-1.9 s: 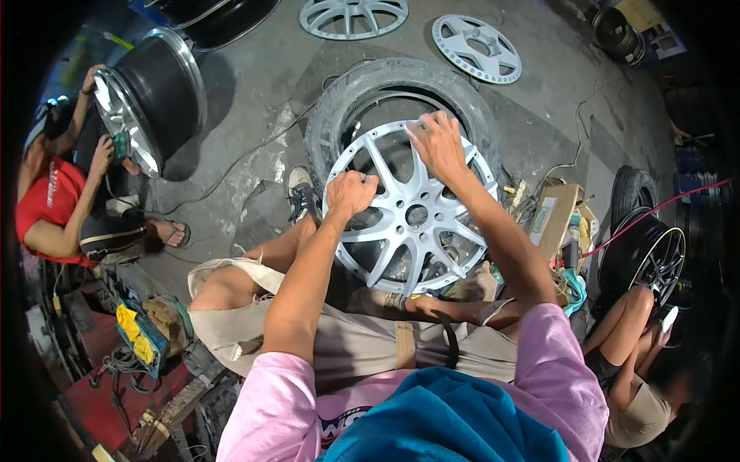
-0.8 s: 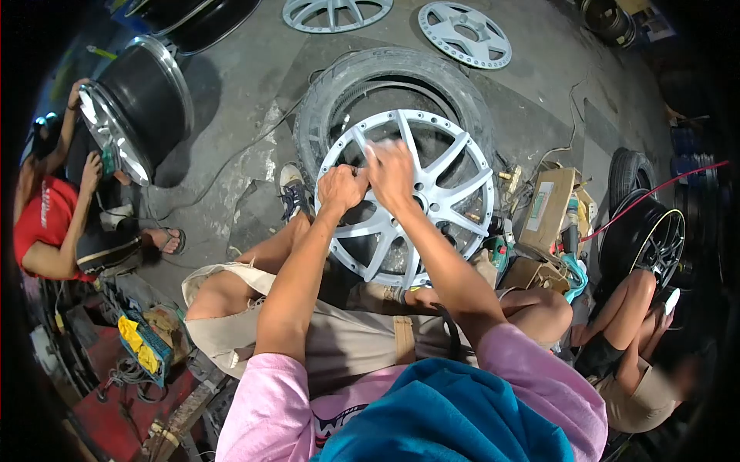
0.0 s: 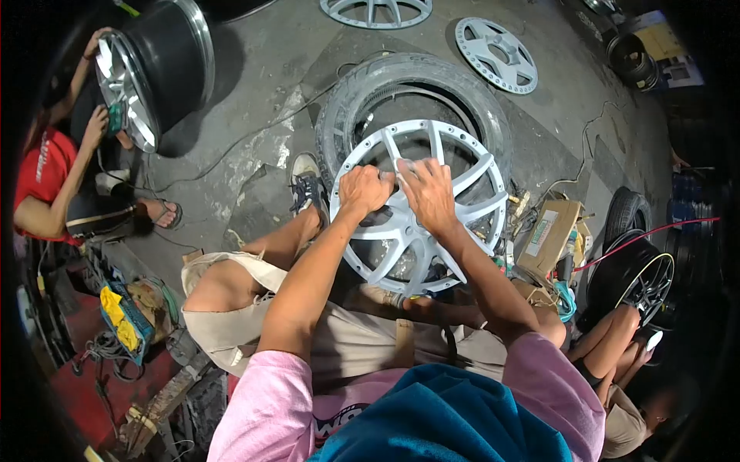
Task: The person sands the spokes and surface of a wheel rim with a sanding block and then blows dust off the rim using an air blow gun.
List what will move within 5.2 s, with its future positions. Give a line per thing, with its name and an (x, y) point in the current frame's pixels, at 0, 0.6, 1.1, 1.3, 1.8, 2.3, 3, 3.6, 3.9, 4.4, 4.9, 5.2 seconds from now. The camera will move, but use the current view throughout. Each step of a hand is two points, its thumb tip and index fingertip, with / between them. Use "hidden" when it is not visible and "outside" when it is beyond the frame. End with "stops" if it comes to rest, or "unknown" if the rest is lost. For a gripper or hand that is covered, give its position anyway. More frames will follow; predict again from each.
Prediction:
light grey multi-spoke wheel rim face: (421, 209) (421, 210) (421, 209) (424, 211) (427, 215) (438, 227) (438, 223) (447, 216) (443, 210) stops
small sanding pad: (405, 166) (387, 133) (402, 169) (394, 147) (414, 173) (501, 206) (475, 209) (473, 241) (489, 183) (432, 116) (449, 146) (432, 106)
left hand: (389, 173)/(374, 179) (391, 176)/(376, 182) (389, 173)/(375, 180) (389, 174)/(374, 181) (389, 187)/(378, 184) (384, 259)/(372, 255) (418, 252)/(390, 242) (419, 215)/(391, 194) (431, 201)/(388, 200) (434, 204)/(391, 200) stops
right hand: (400, 176)/(399, 158) (385, 145)/(385, 136) (401, 188)/(394, 169) (396, 167)/(395, 150) (407, 184)/(408, 167) (505, 212)/(500, 206) (474, 211)/(475, 214) (474, 241)/(470, 245) (485, 191)/(483, 182) (428, 132)/(430, 116) (444, 166)/(444, 142) (427, 113)/(432, 108)

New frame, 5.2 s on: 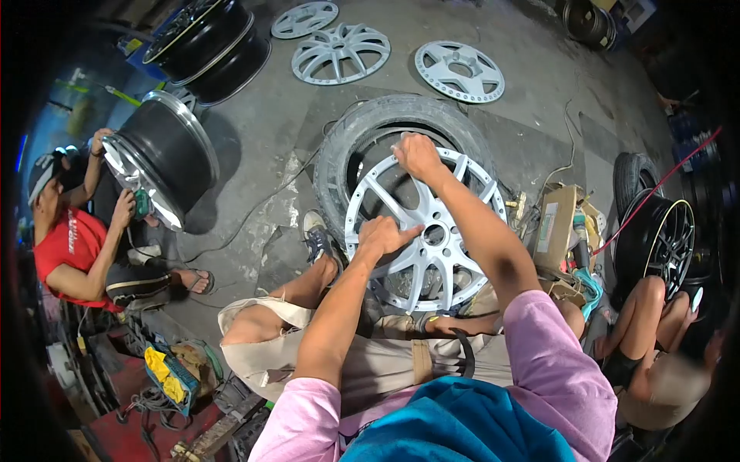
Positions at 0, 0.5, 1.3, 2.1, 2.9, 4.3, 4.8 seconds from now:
small sanding pad: (400, 143) (407, 171) (443, 195) (421, 177) (409, 159) (471, 153) (446, 196)
right hand: (398, 151)/(401, 145) (409, 186)/(412, 179) (444, 210)/(440, 195) (420, 193)/(417, 174) (410, 174)/(406, 159) (466, 153)/(468, 157) (445, 210)/(440, 202)

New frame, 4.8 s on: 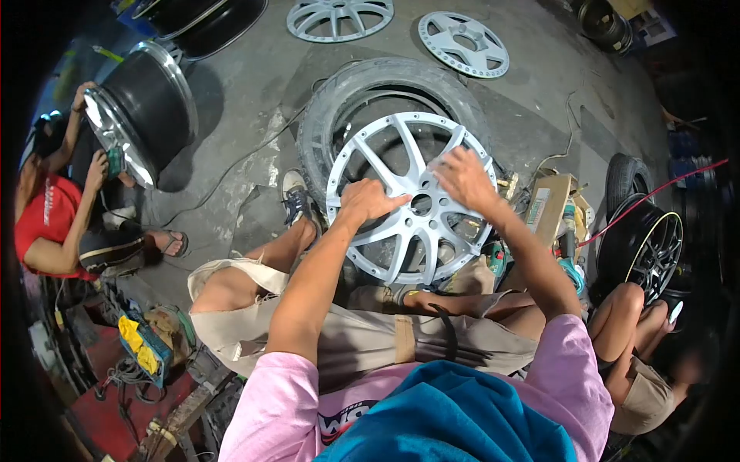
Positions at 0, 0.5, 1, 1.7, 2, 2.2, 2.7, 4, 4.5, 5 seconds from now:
small sanding pad: (439, 165) (440, 151) (466, 135) (424, 163) (394, 106) (413, 155) (484, 212) (463, 217) (404, 113) (400, 112)
left hand: (410, 202)/(377, 199) (411, 201)/(375, 198) (413, 202)/(378, 197) (413, 199)/(380, 198) (411, 199)/(377, 199) (414, 199)/(380, 198) (367, 201)/(347, 195) (379, 218)/(371, 218) (381, 260)/(370, 245) (418, 293)/(402, 274)
right hand: (438, 179)/(433, 170) (433, 160)/(441, 153) (456, 148)/(454, 140) (418, 176)/(415, 158) (390, 120)/(389, 111) (411, 171)/(409, 155) (478, 215)/(478, 207) (459, 218)/(458, 214) (399, 127)/(402, 119) (398, 126)/(396, 113)

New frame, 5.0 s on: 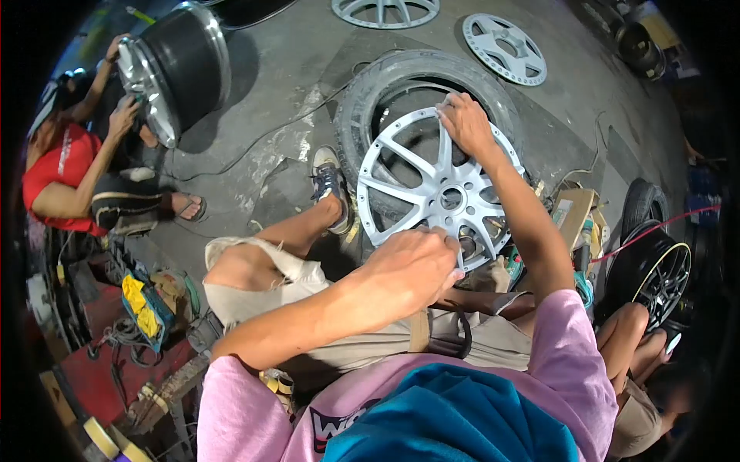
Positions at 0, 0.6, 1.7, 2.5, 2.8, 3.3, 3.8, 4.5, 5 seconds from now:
small sanding pad: (445, 104) (383, 132) (473, 206) (468, 215) (470, 192) (461, 202) (446, 193) (477, 184) (476, 212)
left hand: (456, 277)/(441, 257) (420, 280)/(408, 264) (411, 310)/(412, 301) (414, 305)/(415, 296) (414, 309)/(414, 298) (410, 307)/(411, 297) (410, 304)/(412, 294) (407, 303)/(407, 295) (407, 299)/(407, 289)
right hand: (442, 117)/(441, 104) (381, 146)/(377, 133) (472, 216)/(473, 202) (471, 230)/(468, 208) (473, 215)/(469, 193) (460, 220)/(461, 199) (442, 204)/(445, 184) (491, 203)/(480, 178) (480, 230)/(475, 208)

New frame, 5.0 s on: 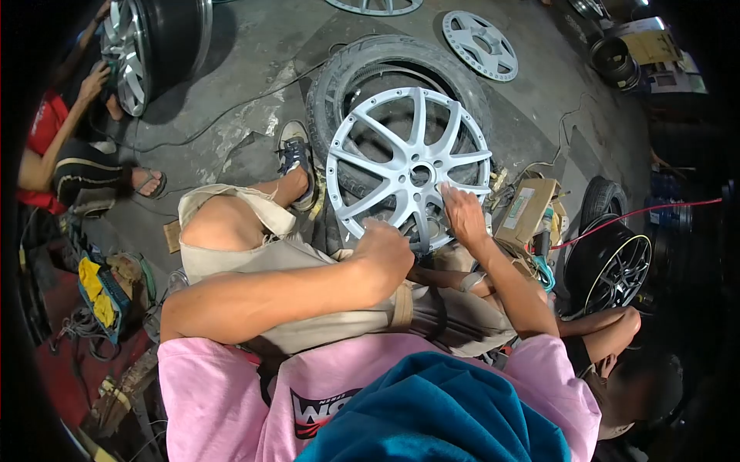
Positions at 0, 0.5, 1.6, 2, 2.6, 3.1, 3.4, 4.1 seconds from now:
small sanding pad: (445, 188) (432, 199) (449, 192) (451, 191) (432, 176) (420, 191) (407, 183) (410, 186)
right hand: (448, 206)/(445, 185) (428, 213)/(426, 195) (459, 211)/(443, 190) (461, 211)/(451, 191) (446, 195)/(431, 173) (421, 205)/(416, 192) (408, 197)/(408, 182) (408, 195)/(405, 186)

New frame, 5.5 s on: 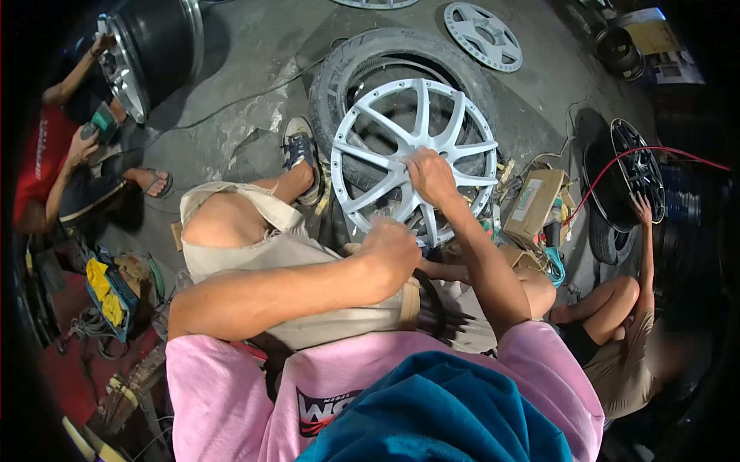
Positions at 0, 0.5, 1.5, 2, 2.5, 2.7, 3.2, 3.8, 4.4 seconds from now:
small sanding pad: (408, 161) (405, 162) (358, 143) (388, 152) (344, 142) (333, 139) (336, 145) (406, 175) (395, 176)
left hand: (391, 263)/(390, 256) (388, 265)/(391, 250) (385, 266)/(390, 244) (379, 269)/(385, 246) (393, 270)/(393, 251) (393, 268)/(394, 239) (386, 259)/(397, 230) (368, 224)/(354, 217) (351, 163)/(350, 152)
right hand: (406, 164)/(405, 158) (402, 166)/(400, 165) (360, 150)/(362, 153) (385, 155)/(386, 157) (350, 154)/(346, 149) (339, 152)/(333, 144) (348, 159)/(343, 156) (402, 186)/(400, 173) (391, 195)/(391, 192)

